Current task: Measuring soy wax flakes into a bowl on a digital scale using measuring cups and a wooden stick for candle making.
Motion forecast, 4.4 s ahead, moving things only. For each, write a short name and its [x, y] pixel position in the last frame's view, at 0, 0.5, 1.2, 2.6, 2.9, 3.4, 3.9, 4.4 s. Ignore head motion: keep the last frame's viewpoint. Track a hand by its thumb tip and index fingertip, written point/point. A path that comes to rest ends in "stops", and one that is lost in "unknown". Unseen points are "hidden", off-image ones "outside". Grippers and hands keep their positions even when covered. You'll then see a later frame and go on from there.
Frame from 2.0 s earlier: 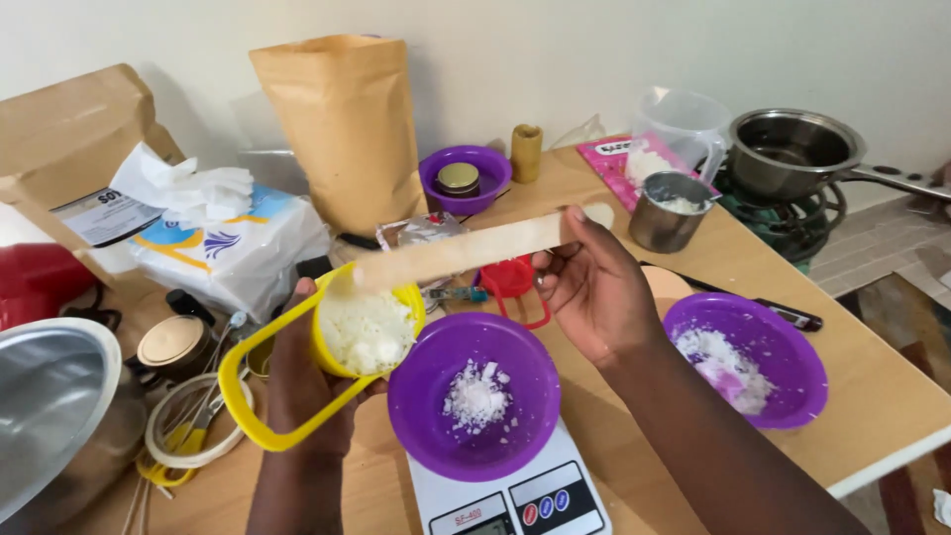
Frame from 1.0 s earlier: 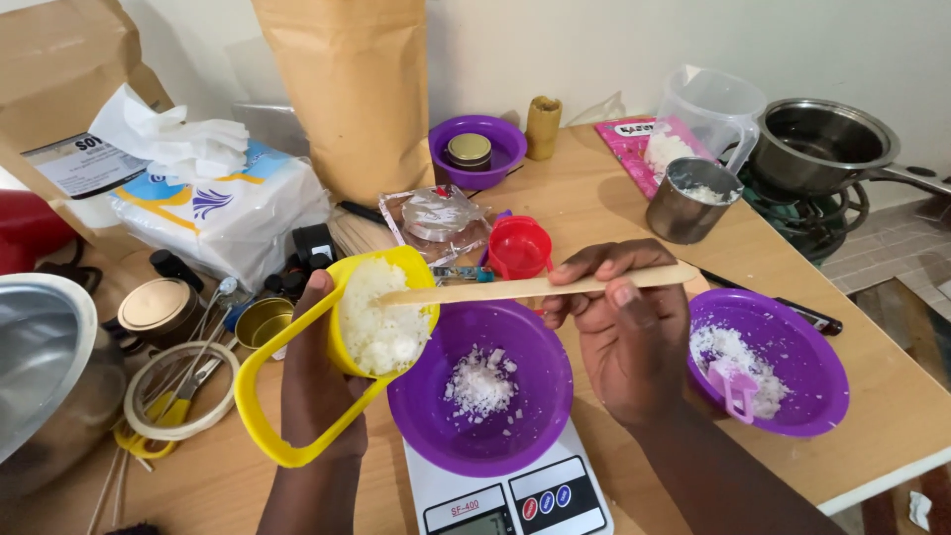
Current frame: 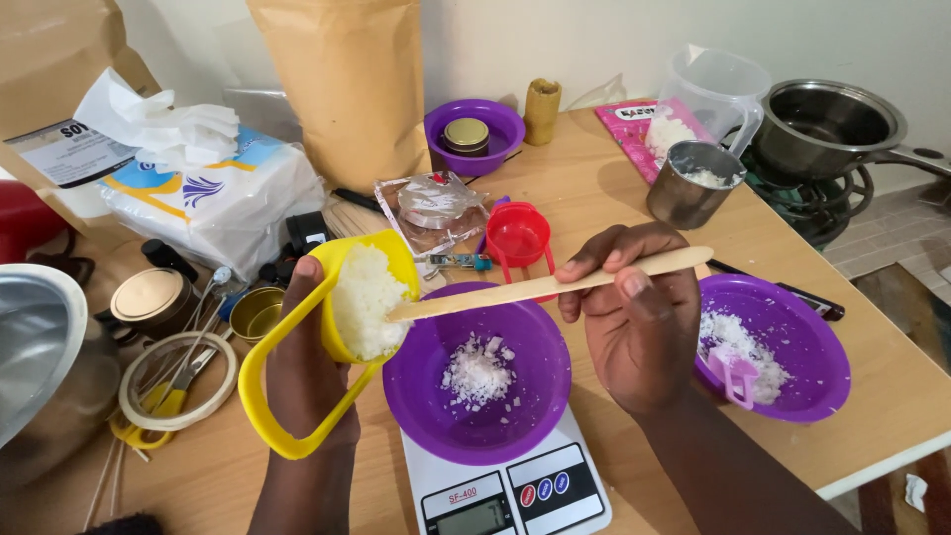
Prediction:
yellow measuring cup: [348, 321] [355, 320] [353, 325] [360, 328] [366, 328] [372, 332] stops
flat wooden stick: [547, 285] [544, 273] [549, 273] [572, 282] [565, 279] [548, 284] [582, 293] [549, 279]
left hand: [307, 265]/[338, 257] [328, 297]/[322, 256] [315, 265]/[349, 257] [326, 271]/[357, 261] [332, 267]/[371, 265] [342, 270]/[389, 276] [335, 269]/[374, 267] [342, 269]/[380, 274]
right hand: [623, 273]/[619, 269] [620, 279]/[612, 269] [622, 268]/[615, 261] [635, 266]/[633, 264] [642, 282]/[636, 271] [615, 284]/[611, 275] [643, 269]/[639, 270] [622, 294]/[612, 278]

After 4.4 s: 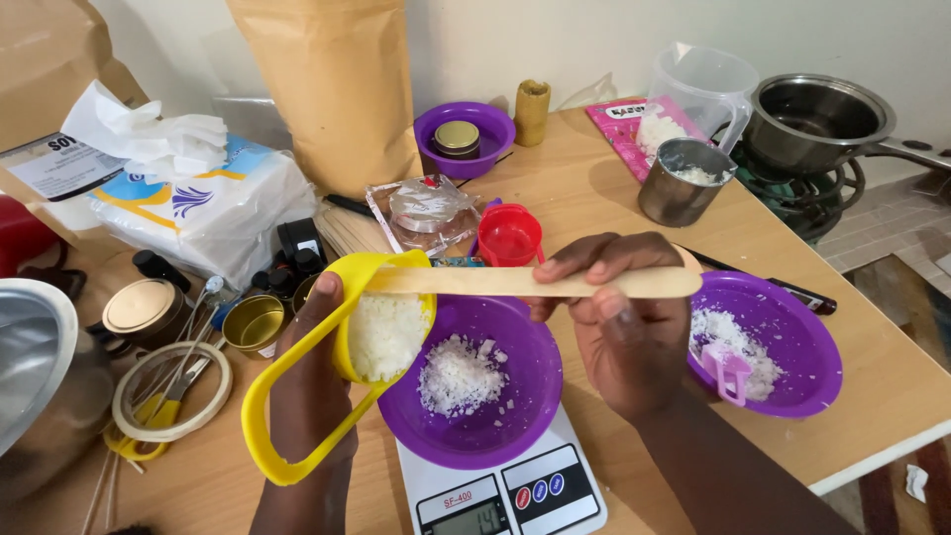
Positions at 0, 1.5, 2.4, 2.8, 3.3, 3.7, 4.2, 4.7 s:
flat wooden stick: [533, 282] [523, 295] [528, 288] [560, 273] [534, 308] [563, 292] [544, 323] [571, 302]
left hand: [328, 277]/[368, 281] [333, 278]/[367, 286] [329, 309]/[362, 321] [328, 292]/[365, 315] [339, 276]/[365, 317] [345, 277]/[377, 310] stops
right hand: [605, 296]/[596, 280] [597, 291]/[592, 279] [599, 288]/[591, 275] [632, 263]/[627, 257] [603, 316]/[597, 295] [639, 290]/[634, 276] [612, 330]/[609, 310] [652, 299]/[638, 285]

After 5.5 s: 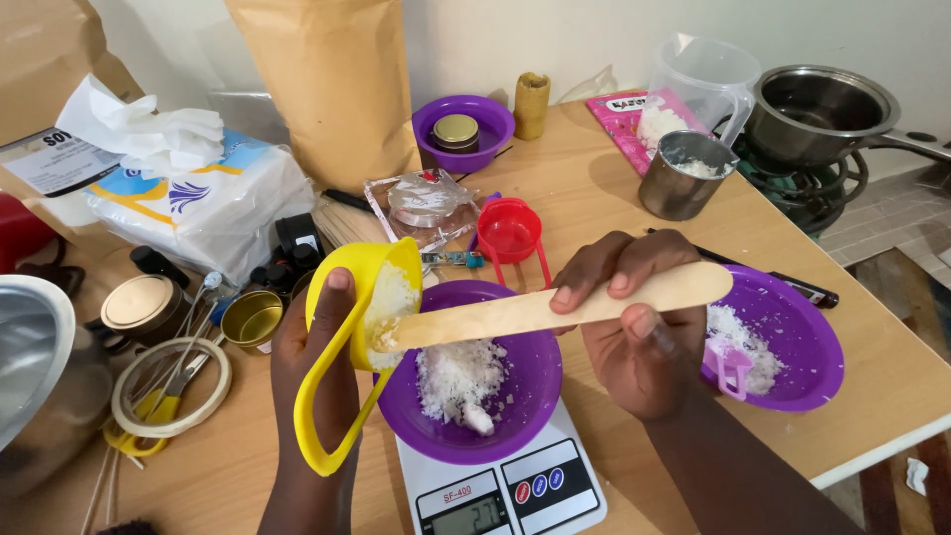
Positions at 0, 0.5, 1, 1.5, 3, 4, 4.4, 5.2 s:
flat wooden stick: [551, 309] [539, 304] [558, 304] [556, 301] [555, 294] [534, 318] [542, 312] [547, 280]
left hand: [337, 270]/[365, 313] [350, 275]/[373, 310] [349, 275]/[377, 302] [349, 274]/[375, 307] [362, 281]/[384, 307] [370, 284]/[390, 307] [365, 281]/[384, 314] [372, 285]/[378, 330]
right hand: [630, 311]/[617, 291] [606, 300]/[596, 285] [624, 293]/[620, 283] [634, 298]/[621, 281] [609, 279]/[612, 270] [578, 326]/[578, 307] [597, 304]/[593, 293] [584, 294]/[585, 277]

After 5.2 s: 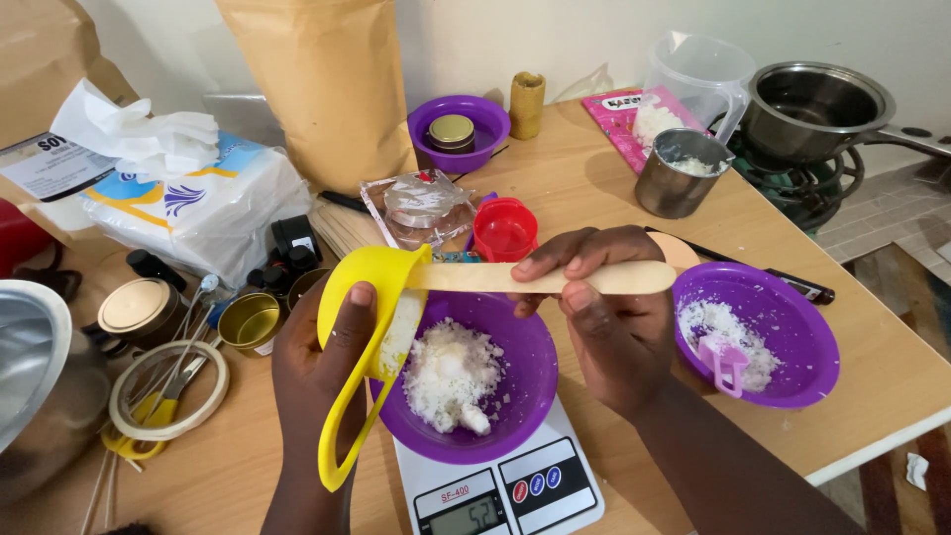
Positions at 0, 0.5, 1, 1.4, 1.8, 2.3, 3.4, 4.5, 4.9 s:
yellow measuring cup: [374, 322] [377, 323] [378, 324] [381, 325] [387, 325] [387, 324] [391, 327] [395, 315] [391, 314]
flat wooden stick: [538, 278] [540, 284] [552, 280] [521, 317] [530, 317] [573, 267] [536, 287] [536, 304] [546, 299]
left hand: [365, 285]/[371, 330] [366, 286]/[378, 320] [371, 289]/[378, 323] [373, 288]/[389, 307] [380, 290]/[397, 301] [379, 293]/[396, 304] [385, 296]/[395, 273] [399, 304]/[397, 268] [394, 303]/[395, 270]
right hand: [574, 292]/[576, 275] [586, 276]/[587, 271] [610, 284]/[603, 273] [565, 325]/[560, 307] [575, 318]/[575, 300] [632, 265]/[623, 256] [572, 275]/[575, 272] [570, 304]/[566, 294] [597, 281]/[593, 279]

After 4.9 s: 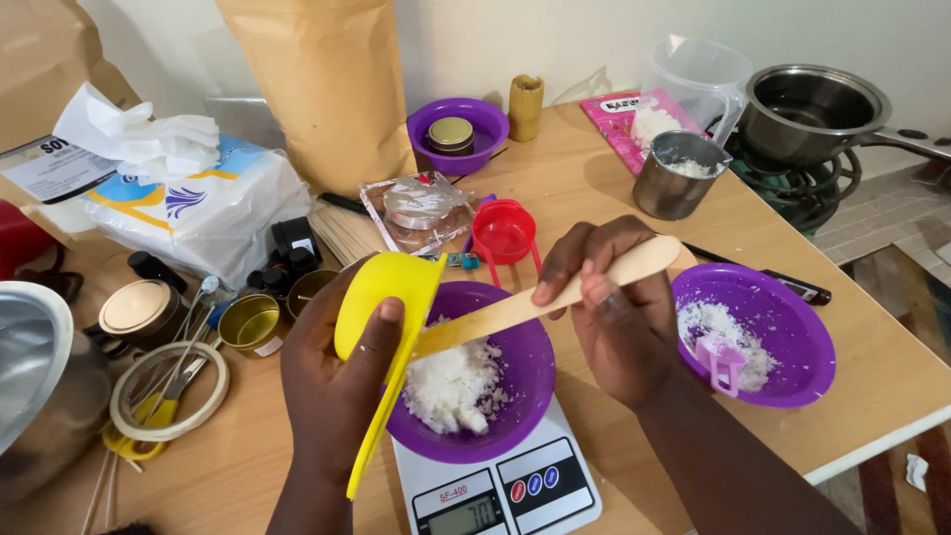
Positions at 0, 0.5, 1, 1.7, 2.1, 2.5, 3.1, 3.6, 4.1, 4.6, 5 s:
yellow measuring cup: [389, 314] [389, 323] [388, 323] [394, 310] [402, 312] [403, 312] [397, 310] [396, 309] [392, 313] [362, 325] [348, 322]
flat wooden stick: [542, 299] [550, 263] [531, 304] [555, 285] [539, 285] [563, 276] [556, 284] [557, 270] [553, 285] [582, 273] [582, 263]
left hand: [393, 302]/[393, 271] [379, 297]/[401, 276] [377, 297]/[398, 289] [398, 306]/[397, 268] [410, 313]/[408, 268] [415, 313]/[409, 270] [406, 309]/[407, 269] [400, 308]/[396, 266] [387, 305]/[393, 268] [314, 285]/[352, 312] [287, 286]/[326, 263]
right hand: [591, 281]/[589, 279] [606, 261]/[597, 255] [576, 303]/[569, 293] [608, 270]/[600, 269] [574, 275]/[572, 272] [607, 258]/[601, 260] [606, 254]/[600, 260] [592, 268]/[591, 261] [599, 264]/[598, 263] [670, 233]/[654, 243] [672, 214]/[654, 230]

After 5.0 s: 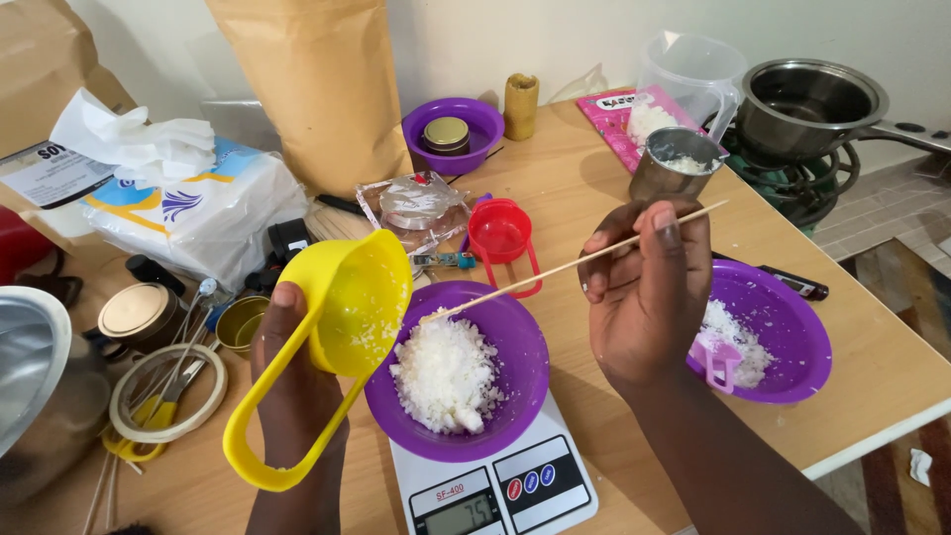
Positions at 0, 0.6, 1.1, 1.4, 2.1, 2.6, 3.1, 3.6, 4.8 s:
yellow measuring cup: [342, 324] [333, 325] [328, 323] [328, 324] [323, 324] [329, 322] [328, 322] [340, 323] [312, 323]
flat wooden stick: [574, 263] [568, 266] [526, 269] [548, 265] [522, 274] [539, 273] [548, 269] [525, 275] [526, 260]
left hand: [280, 289]/[321, 266] [263, 292]/[305, 262] [249, 294]/[315, 265] [273, 291]/[315, 269] [261, 295]/[303, 267] [271, 296]/[311, 268] [271, 298]/[308, 265] [280, 302]/[315, 279] [237, 282]/[289, 267]
right hand: [662, 213]/[645, 229] [662, 218]/[638, 223] [625, 236]/[606, 228] [645, 223]/[620, 232] [581, 227]/[559, 231] [583, 226]/[566, 230] [589, 238]/[571, 234] [570, 230]/[547, 237] [585, 216]/[586, 199]

